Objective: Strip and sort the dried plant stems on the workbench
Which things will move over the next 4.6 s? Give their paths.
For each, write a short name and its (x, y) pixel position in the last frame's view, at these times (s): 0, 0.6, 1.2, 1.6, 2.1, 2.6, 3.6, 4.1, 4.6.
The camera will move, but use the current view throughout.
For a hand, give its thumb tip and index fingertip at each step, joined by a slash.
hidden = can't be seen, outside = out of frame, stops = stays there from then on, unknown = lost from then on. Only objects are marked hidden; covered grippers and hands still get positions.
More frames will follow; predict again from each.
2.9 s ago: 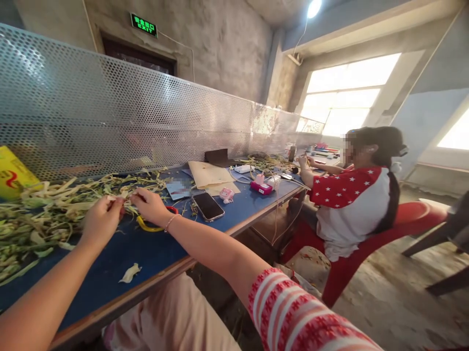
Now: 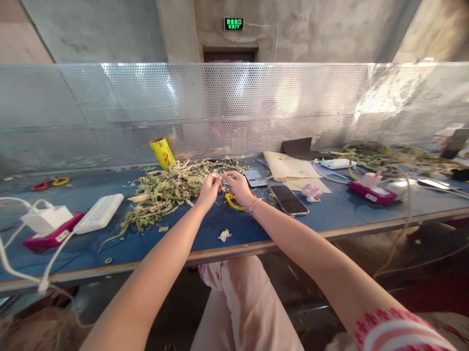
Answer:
left hand: (223, 176)/(219, 181) (219, 174)/(215, 180) (220, 178)/(219, 176) (216, 179)/(219, 179) (221, 180)/(221, 180) (216, 176)/(215, 182) (213, 174)/(212, 180) (217, 173)/(216, 179) (211, 173)/(218, 176)

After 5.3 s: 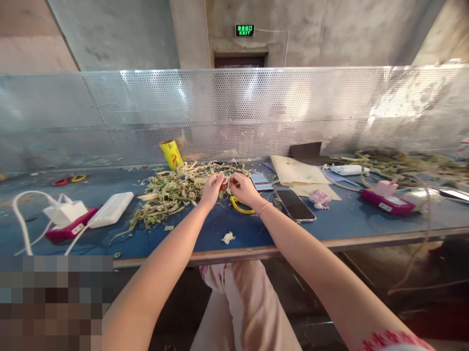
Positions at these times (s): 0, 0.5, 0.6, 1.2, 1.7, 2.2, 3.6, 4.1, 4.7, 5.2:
left hand: (224, 175)/(223, 183) (220, 173)/(218, 177) (223, 175)/(221, 177) (227, 180)/(225, 176) (226, 179)/(224, 176) (226, 179)/(223, 178) (229, 181)/(227, 182) (226, 184)/(227, 184) stops
right hand: (233, 186)/(232, 186) (229, 182)/(230, 180) (228, 182)/(229, 180) (231, 181)/(229, 179) (229, 181)/(229, 172) (231, 182)/(227, 175) (231, 183)/(234, 184) (231, 183)/(234, 184) (230, 183)/(232, 185) (232, 178)/(234, 177)

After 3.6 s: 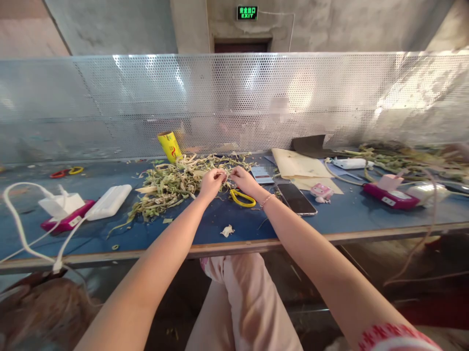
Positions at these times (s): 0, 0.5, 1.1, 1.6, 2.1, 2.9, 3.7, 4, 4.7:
left hand: (228, 175)/(226, 175) (225, 178)/(226, 178) (220, 178)/(226, 176) (222, 178)/(228, 173) (225, 174)/(227, 171) (223, 170)/(222, 176) (220, 169)/(217, 176) (219, 169)/(216, 176) (224, 169)/(223, 170)
right hand: (230, 176)/(233, 177) (230, 176)/(233, 178) (229, 176)/(232, 178) (231, 171)/(233, 171) (228, 175)/(231, 180) (227, 182)/(226, 186) (224, 185)/(219, 188) (223, 186)/(218, 187) (226, 179)/(226, 179)

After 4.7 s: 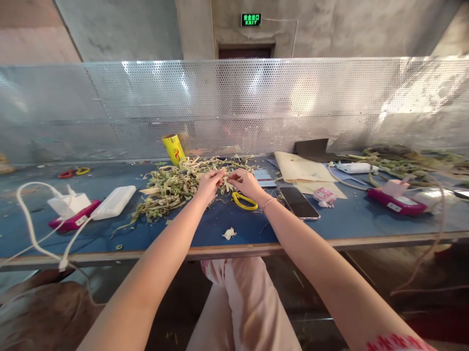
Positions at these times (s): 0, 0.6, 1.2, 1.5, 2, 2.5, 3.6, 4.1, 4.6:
left hand: (227, 171)/(226, 172) (226, 171)/(226, 172) (222, 169)/(221, 171) (223, 170)/(222, 171) (230, 174)/(232, 174) (235, 182)/(229, 183) (228, 177)/(223, 177) stops
right hand: (229, 181)/(228, 181) (233, 176)/(233, 176) (229, 183)/(231, 183) (233, 176)/(232, 178) (238, 168)/(238, 172) (235, 170)/(237, 173) (232, 180)/(228, 179) stops

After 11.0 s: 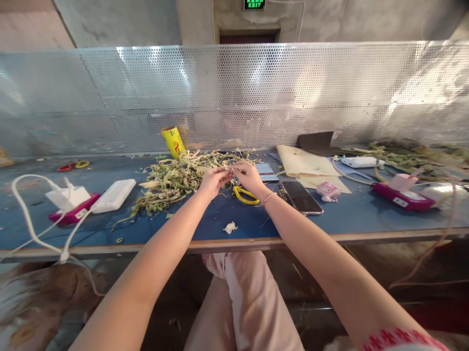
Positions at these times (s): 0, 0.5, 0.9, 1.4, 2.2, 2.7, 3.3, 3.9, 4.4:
right hand: (232, 169)/(226, 172) (234, 169)/(232, 165) (234, 166)/(235, 172) (232, 168)/(235, 171) (236, 164)/(235, 168) (238, 160)/(239, 163) (238, 159)/(240, 162) (236, 162)/(237, 165) (237, 164)/(236, 166)

